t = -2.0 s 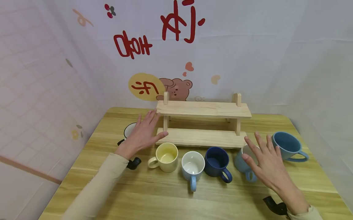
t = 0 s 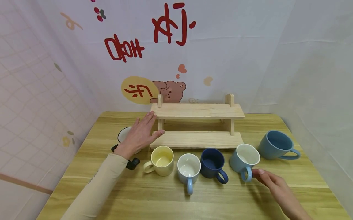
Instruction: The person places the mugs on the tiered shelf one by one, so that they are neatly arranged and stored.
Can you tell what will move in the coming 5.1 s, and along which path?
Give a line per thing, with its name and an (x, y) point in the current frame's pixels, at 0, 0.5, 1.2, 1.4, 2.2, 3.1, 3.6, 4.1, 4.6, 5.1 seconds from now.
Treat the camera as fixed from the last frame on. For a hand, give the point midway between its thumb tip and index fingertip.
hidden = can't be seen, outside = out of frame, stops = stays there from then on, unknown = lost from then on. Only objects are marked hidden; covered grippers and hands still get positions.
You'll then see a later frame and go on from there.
light blue mug with white inside: (245, 159) (245, 160) (244, 159) (244, 154) (241, 122) (231, 102) (226, 101) stops
right hand: (257, 171) (249, 174) (252, 173) (254, 171) (250, 138) (235, 113) (227, 108) (225, 108) (229, 112) (239, 134)

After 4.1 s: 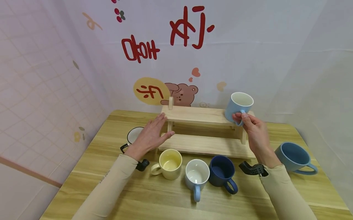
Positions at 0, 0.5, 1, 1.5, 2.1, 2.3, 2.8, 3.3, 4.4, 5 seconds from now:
dark navy mug: (221, 171) (221, 171) (221, 171) (221, 171) (221, 171) (221, 171) (221, 170) (221, 170) (226, 141) (221, 118)
right hand: (239, 114) (243, 119) (253, 142) (245, 166) (239, 179) (237, 182) (232, 187) (231, 188) (237, 159) (226, 136)

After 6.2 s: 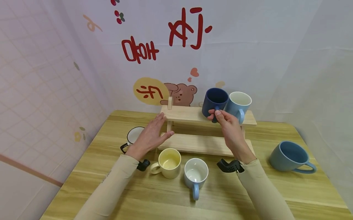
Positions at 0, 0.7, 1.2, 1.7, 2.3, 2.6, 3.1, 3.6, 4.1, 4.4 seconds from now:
right hand: (214, 113) (214, 113) (214, 113) (222, 123) (217, 146) (215, 159) (216, 174) (214, 185) (206, 192) (202, 194)

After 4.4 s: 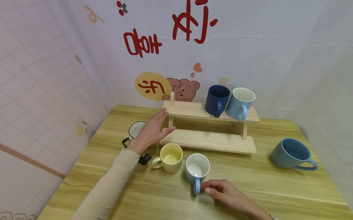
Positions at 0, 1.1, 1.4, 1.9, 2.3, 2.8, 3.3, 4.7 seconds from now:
light blue mug with white inside: (197, 169) (200, 169) (200, 168) (200, 169) (199, 165) (202, 143) (198, 124) (193, 99)
right hand: (203, 190) (207, 190) (210, 186) (209, 187) (211, 183) (211, 162) (205, 142) (191, 108)

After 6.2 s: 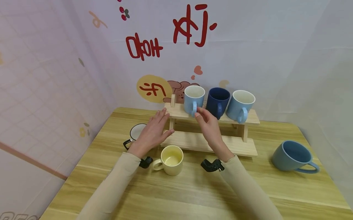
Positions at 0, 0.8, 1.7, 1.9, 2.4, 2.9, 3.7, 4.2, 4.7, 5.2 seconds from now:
yellow mug: (172, 160) (172, 160) (172, 160) (172, 160) (172, 160) (172, 160) (172, 158) (172, 147) (177, 136) (179, 131)
left hand: (171, 123) (163, 138) (158, 156) (159, 158) (158, 162) (160, 166) (158, 166) (161, 159) (170, 151) (177, 144)
right hand: (195, 110) (210, 140) (240, 151) (241, 153) (242, 156) stops

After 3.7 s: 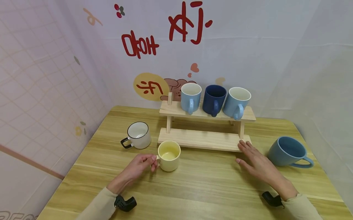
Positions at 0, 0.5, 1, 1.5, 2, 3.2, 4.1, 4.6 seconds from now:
yellow mug: (169, 156) (169, 145) (174, 134) (176, 128) stops
left hand: (156, 164) (158, 156) (167, 148) (174, 142) (178, 138) (180, 139) (156, 142) (131, 138)

